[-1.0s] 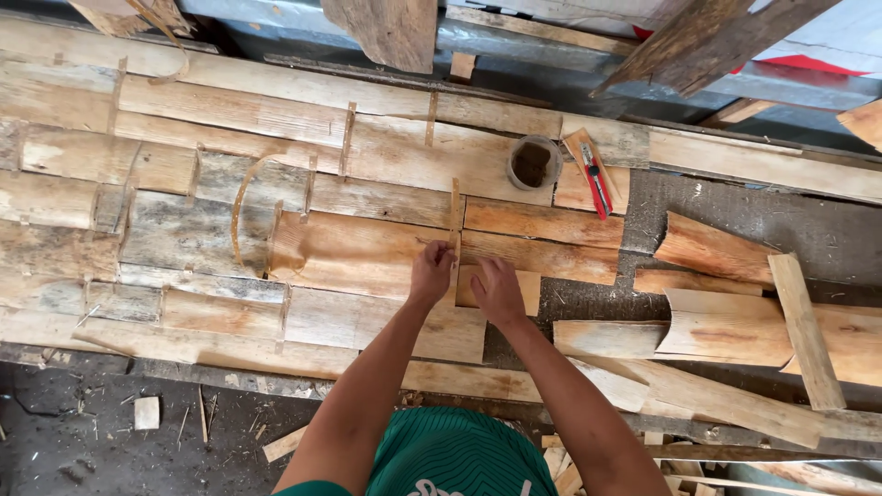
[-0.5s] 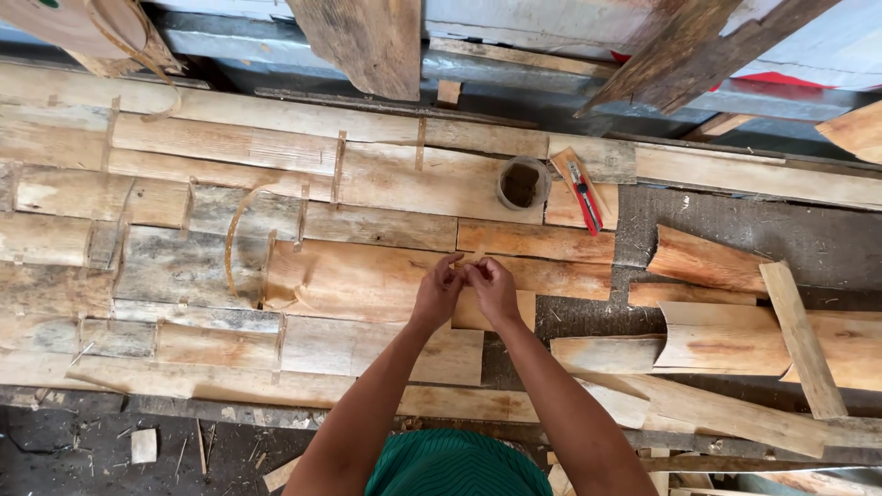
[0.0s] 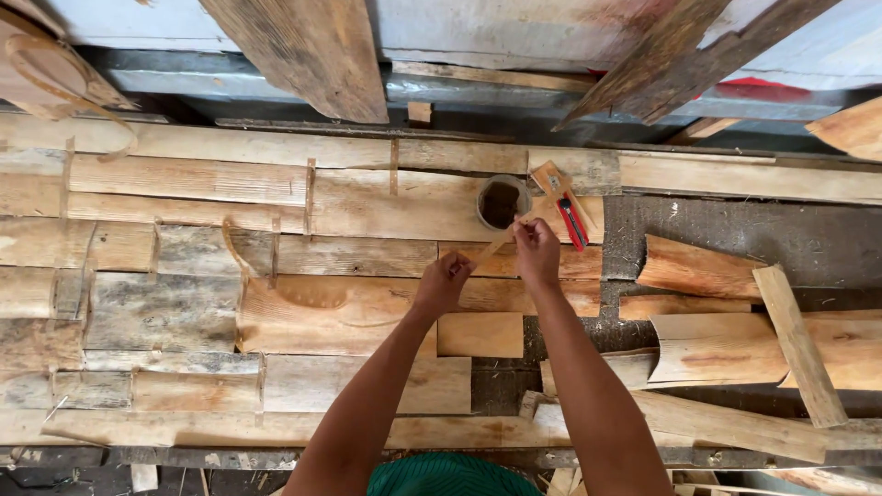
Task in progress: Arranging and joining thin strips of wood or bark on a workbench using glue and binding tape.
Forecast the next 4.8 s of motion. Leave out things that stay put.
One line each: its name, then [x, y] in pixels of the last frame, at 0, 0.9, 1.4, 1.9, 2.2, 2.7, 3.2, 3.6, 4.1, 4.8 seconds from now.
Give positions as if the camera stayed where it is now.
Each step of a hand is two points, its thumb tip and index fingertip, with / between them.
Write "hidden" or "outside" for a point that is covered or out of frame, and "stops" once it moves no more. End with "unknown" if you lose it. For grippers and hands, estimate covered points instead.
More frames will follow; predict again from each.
long tan perforated binding tape: [462, 271] [350, 288] [350, 287] [351, 286] [350, 286] [383, 309] [473, 248] [504, 217] [503, 214] [454, 263]
left hand: [472, 264]/[466, 268] [416, 248]/[415, 252] [414, 253]/[414, 259] [417, 254]/[416, 259] [418, 254]/[418, 258] [449, 263]/[453, 263] [469, 252]/[470, 252] [490, 236]/[481, 252] [494, 229]/[485, 245] [414, 294]/[402, 308]
right hand: [516, 224]/[515, 233] [473, 278]/[480, 253] [466, 275]/[473, 249] [465, 275]/[471, 249] [461, 272]/[468, 245] [450, 255]/[452, 254] [495, 234]/[495, 230] [533, 190]/[533, 186] [492, 217]/[534, 206] [498, 212]/[529, 216]

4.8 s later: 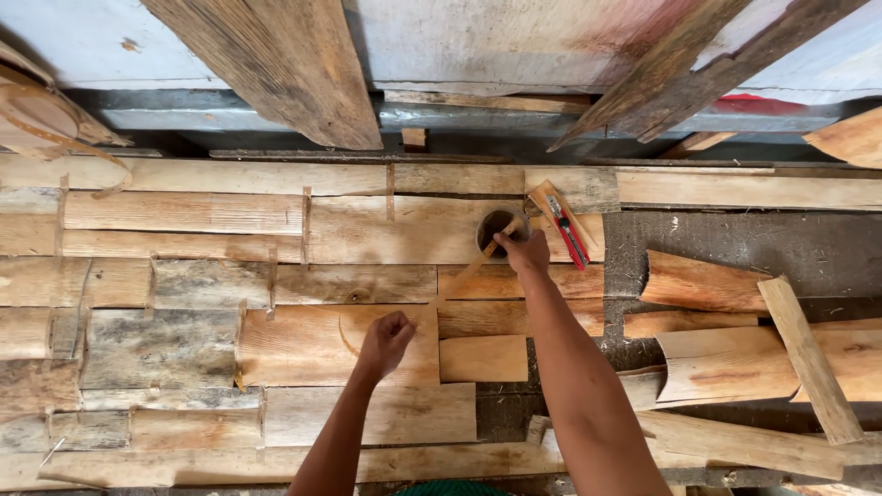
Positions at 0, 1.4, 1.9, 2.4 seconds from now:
long tan perforated binding tape: [452, 288] [418, 304] [432, 343] [447, 390]
left hand: [413, 322]/[402, 337] [379, 343]/[376, 346] [411, 390]/[413, 386] [428, 406]/[417, 406]
right hand: [494, 234]/[526, 237] [488, 233]/[496, 234] [490, 234]/[495, 230] [454, 271]/[457, 271]

